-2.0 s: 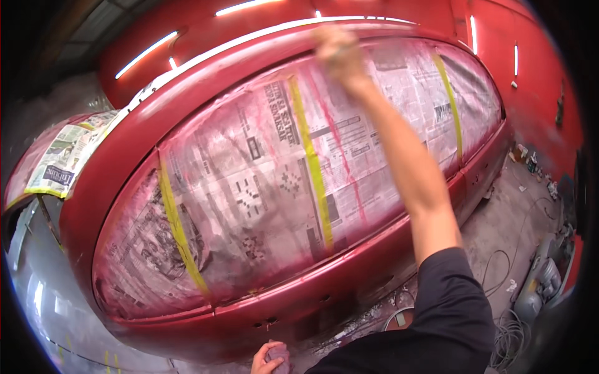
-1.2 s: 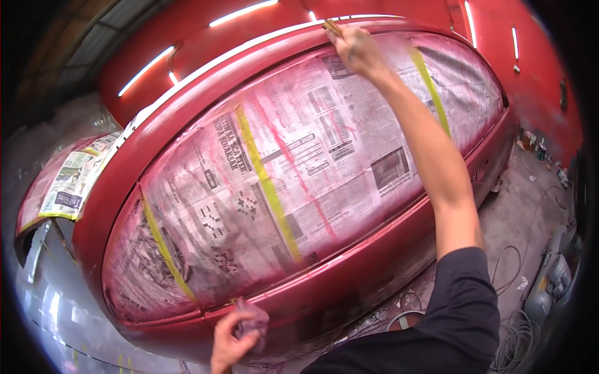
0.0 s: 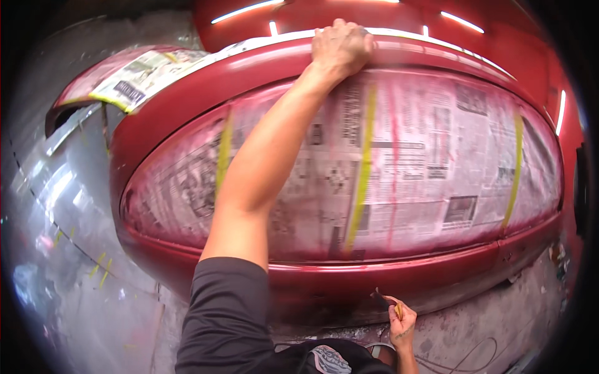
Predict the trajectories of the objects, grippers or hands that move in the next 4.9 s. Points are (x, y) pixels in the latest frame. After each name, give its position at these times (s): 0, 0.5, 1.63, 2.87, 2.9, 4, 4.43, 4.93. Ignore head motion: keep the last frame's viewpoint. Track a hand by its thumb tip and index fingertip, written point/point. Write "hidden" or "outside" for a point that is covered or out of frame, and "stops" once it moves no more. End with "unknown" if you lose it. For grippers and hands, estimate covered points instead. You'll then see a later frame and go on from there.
gray and yellow sanding block: (389, 304) (324, 312) (332, 344) (392, 351) (395, 347) hidden hidden (414, 267)
pink-stained rag: (365, 45) (155, 109) (288, 325) (361, 285) (364, 286) (244, 282) stops
left hand: (369, 36)/(350, 36) (155, 116)/(152, 109) (288, 324)/(298, 317) (379, 294)/(395, 287) (380, 301)/(395, 294) (236, 291)/(245, 291) stops
right hand: (390, 306)/(387, 298) (327, 314)/(322, 306) (339, 350)/(341, 337) (400, 356)/(407, 344) (401, 350)/(409, 338) (315, 280)/(328, 265) (318, 277)/(332, 261) (391, 272)/(410, 263)

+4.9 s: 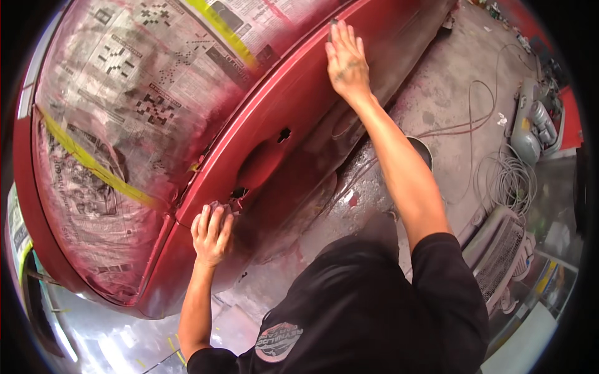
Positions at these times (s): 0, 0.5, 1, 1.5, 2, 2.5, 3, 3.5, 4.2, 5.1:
gray and yellow sanding block: (337, 30) hidden hidden hidden (291, 84) (403, 93) (475, 211) (437, 171) (416, 195) (410, 193)
pink-stained rag: (219, 210) (215, 212) (214, 217) (214, 217) (235, 148) (295, 62) (356, 13) (370, 14) hidden (374, 15)
left hand: (225, 229)/(230, 215) (223, 227)/(226, 214) (222, 230)/(227, 216) (219, 232)/(224, 219) (239, 162)/(246, 141) (297, 74)/(306, 52) (358, 19)/(364, 6) (371, 18)/(371, 6) (392, 19)/(383, 6) (376, 17)/(373, 5)
right hand: (322, 54)/(330, 31) (318, 49)/(332, 29) (298, 76)/(307, 52) (283, 105)/(279, 77) (294, 97)/(296, 67) (409, 101)/(405, 93) (477, 205)/(474, 208) (441, 169)/(439, 168) (418, 191)/(413, 193) (418, 189)/(412, 192)

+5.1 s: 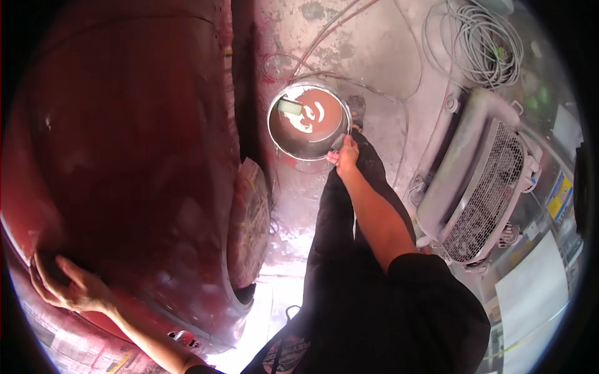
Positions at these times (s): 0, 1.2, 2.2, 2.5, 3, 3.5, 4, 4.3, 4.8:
gray and yellow sanding block: (339, 143) (332, 48) outside outside outside outside (51, 68) hidden hidden
pink-stained rag: (56, 274) (83, 278) hidden hidden (28, 114) (52, 80) (46, 117) hidden (23, 213)
metal water bucket: (309, 121) (325, 46) outside stops
left hand: (52, 253)/(36, 247) (98, 268)/(68, 256) unknown
right hand: (347, 135)/(343, 137) (333, 33)/(327, 44) outside outside outside outside unknown

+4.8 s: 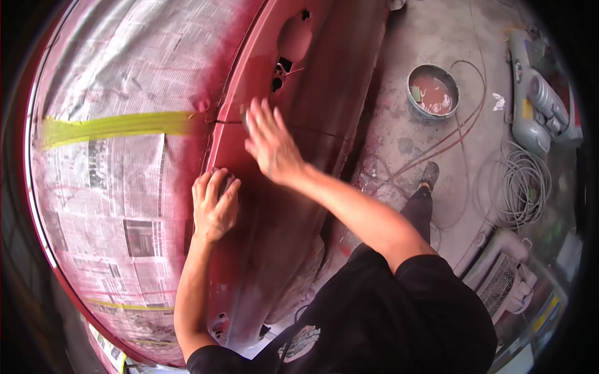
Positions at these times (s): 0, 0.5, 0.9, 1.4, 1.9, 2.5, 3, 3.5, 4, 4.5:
gray and yellow sanding block: (250, 120) (257, 71) (259, 67) (274, 115) (296, 80) (259, 104) (244, 117) (260, 57) (285, 1) outside
pink-stained rag: (225, 184) (224, 182) (224, 180) (223, 183) (222, 181) (224, 181) (229, 181) (230, 179) (234, 176) hidden
left hand: (230, 195)/(238, 180) (231, 194)/(237, 179) (230, 195)/(237, 180) (228, 194)/(235, 180) (226, 194)/(234, 180) (231, 195)/(237, 180) (235, 196)/(240, 179) (240, 194)/(241, 176) (242, 196)/(242, 178) (247, 164)/(252, 142)
right hand: (246, 138)/(249, 104) (248, 100)/(255, 69) (248, 101)/(258, 69) (271, 129)/(278, 102) (284, 102)/(293, 77) (258, 136)/(254, 106) (252, 129)/(241, 101) (270, 68)/(253, 52) (286, 17)/(275, 8) outside

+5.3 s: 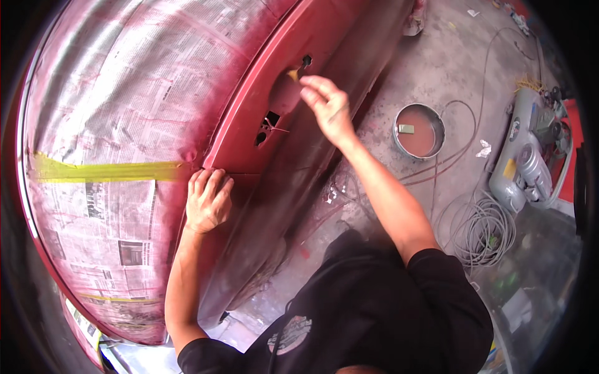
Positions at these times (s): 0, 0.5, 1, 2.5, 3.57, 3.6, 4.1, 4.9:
gray and yellow sanding block: (299, 80) (309, 107) (295, 114) (306, 87) (291, 77) (291, 76) (283, 112) (273, 60)
right hand: (305, 90)/(302, 82) (314, 101)/(312, 94) (284, 105)/(296, 103) (296, 87)/(311, 82) (282, 92)/(299, 90) (283, 85)/(302, 84) (273, 99)/(283, 94) (281, 69)/(271, 61)

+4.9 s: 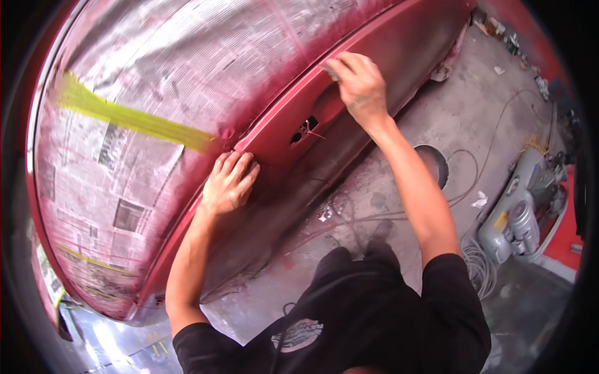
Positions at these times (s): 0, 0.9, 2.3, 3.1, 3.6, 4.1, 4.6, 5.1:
gray and yellow sanding block: (333, 70) (323, 92) (267, 145) (264, 145) (318, 89) (355, 52) (370, 37) (401, 17)
pink-stained rag: hidden (224, 184) (229, 179) (227, 179) (222, 187) (296, 102) (295, 103) (304, 98)
left hand: (250, 180)/(259, 164) (229, 196)/(227, 180) (235, 195)/(230, 180) (236, 193)/(231, 180) (229, 202)/(227, 184) (295, 120)/(307, 99) (299, 118)/(309, 95) (306, 115)/(316, 90)
right hand: (337, 80)/(331, 71) (305, 112)/(292, 97) (272, 146)/(255, 132) (281, 141)/(256, 130) (313, 103)/(295, 94) (349, 69)/(338, 57) (364, 56)/(355, 46) (404, 26)/(391, 15)

